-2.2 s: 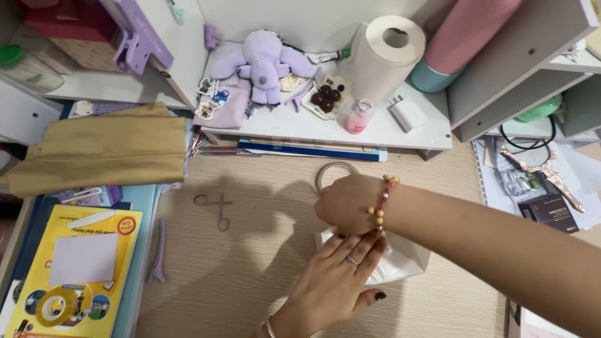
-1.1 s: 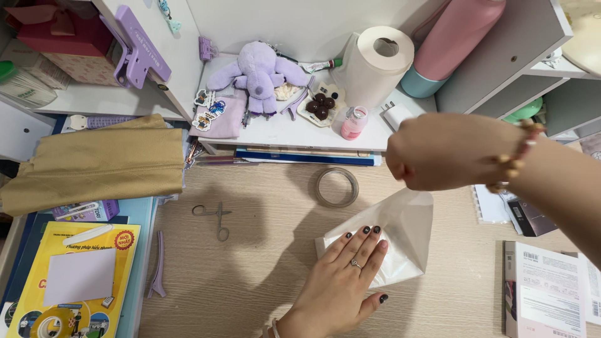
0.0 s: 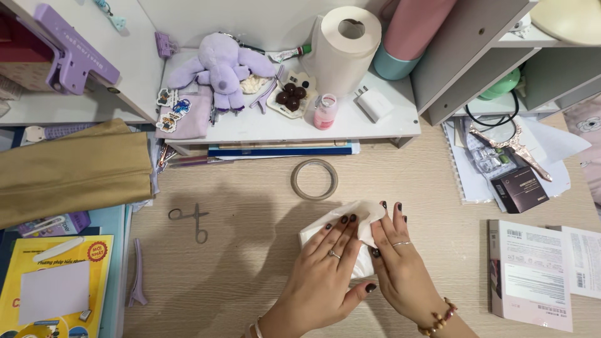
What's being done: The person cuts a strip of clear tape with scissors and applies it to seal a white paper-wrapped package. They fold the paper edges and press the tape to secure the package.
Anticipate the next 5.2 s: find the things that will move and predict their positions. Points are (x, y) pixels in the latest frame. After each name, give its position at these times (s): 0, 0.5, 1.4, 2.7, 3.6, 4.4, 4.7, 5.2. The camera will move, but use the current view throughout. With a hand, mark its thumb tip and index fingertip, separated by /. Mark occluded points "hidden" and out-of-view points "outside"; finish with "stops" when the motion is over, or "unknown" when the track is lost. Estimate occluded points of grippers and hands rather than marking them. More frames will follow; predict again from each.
white paper-wrapped package: (346, 240) (356, 241) (346, 241) (345, 241) (340, 235) (338, 250) (333, 251) (329, 254)
left hand: (366, 284)/(353, 231) (344, 239)/(333, 225) (332, 232)/(306, 207) (333, 237)/(314, 216) (314, 213)/(307, 201) (314, 224)/(328, 212) (317, 227)/(330, 213) (317, 230)/(324, 224)
right hand: (379, 258)/(373, 224) (419, 228)/(387, 221) (354, 217)/(342, 210) (351, 209)/(347, 202) (360, 213)/(350, 208) (353, 220)/(337, 213) (350, 232)/(337, 218) (341, 239)/(334, 228)

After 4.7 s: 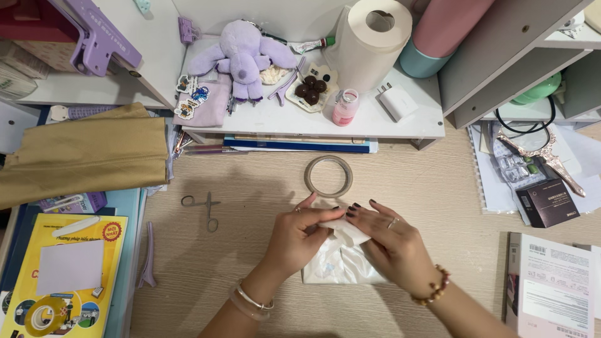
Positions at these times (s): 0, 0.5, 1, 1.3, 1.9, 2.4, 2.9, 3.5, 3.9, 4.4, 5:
white paper-wrapped package: (345, 252) (340, 254) (343, 255) (345, 256) (360, 250) (357, 252) (352, 255) (353, 257) (353, 254) (351, 254) (347, 248)
left hand: (329, 226)/(344, 213) (330, 229)/(337, 223) (331, 227)/(337, 222) (339, 228)/(336, 232) (360, 267)/(353, 273) (347, 279)/(351, 275) (345, 295)/(349, 282) (305, 219)/(331, 227) (319, 244)/(302, 199) (357, 288)/(351, 250) (386, 282)/(372, 259)
right hand: (364, 234)/(351, 219) (353, 240)/(347, 228) (355, 240)/(348, 226) (359, 250)/(357, 234) (373, 271)/(366, 263) (366, 276)/(362, 268) (350, 297)/(362, 287) (344, 294)/(366, 291) (341, 292)/(363, 291) (348, 289)/(362, 285) (390, 225)/(378, 220)

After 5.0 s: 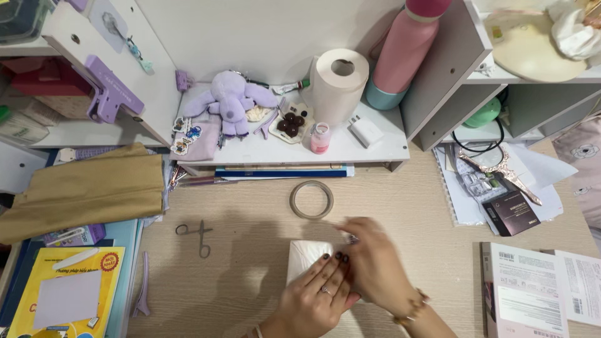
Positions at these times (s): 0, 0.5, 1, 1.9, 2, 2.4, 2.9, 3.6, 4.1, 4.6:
white paper-wrapped package: (326, 266) (331, 274) (330, 281) (325, 277) (325, 277) (325, 277) (325, 277) (325, 277) (325, 277) (337, 281)
strip of clear tape: (250, 172) (250, 172) (250, 172) (250, 172) (250, 172) (253, 175) (260, 174) (304, 242) (325, 269) (336, 283)
left hand: (359, 291)/(346, 271) (343, 313)/(341, 314) (334, 337)/(337, 335) (258, 179)/(257, 183) (267, 182)/(265, 181) (270, 177)/(269, 176) (269, 172)/(269, 173) (295, 233)/(299, 234) (317, 277)/(314, 276) (330, 302)/(328, 301)
right hand: (355, 237)/(346, 235) (322, 251)/(327, 248) (307, 269)/(288, 238) (310, 263)/(291, 233) (309, 263)/(290, 233) (309, 264)/(293, 234) (309, 262)/(293, 233) (307, 268)/(308, 259) (360, 275)/(337, 268) (358, 272)/(337, 263)

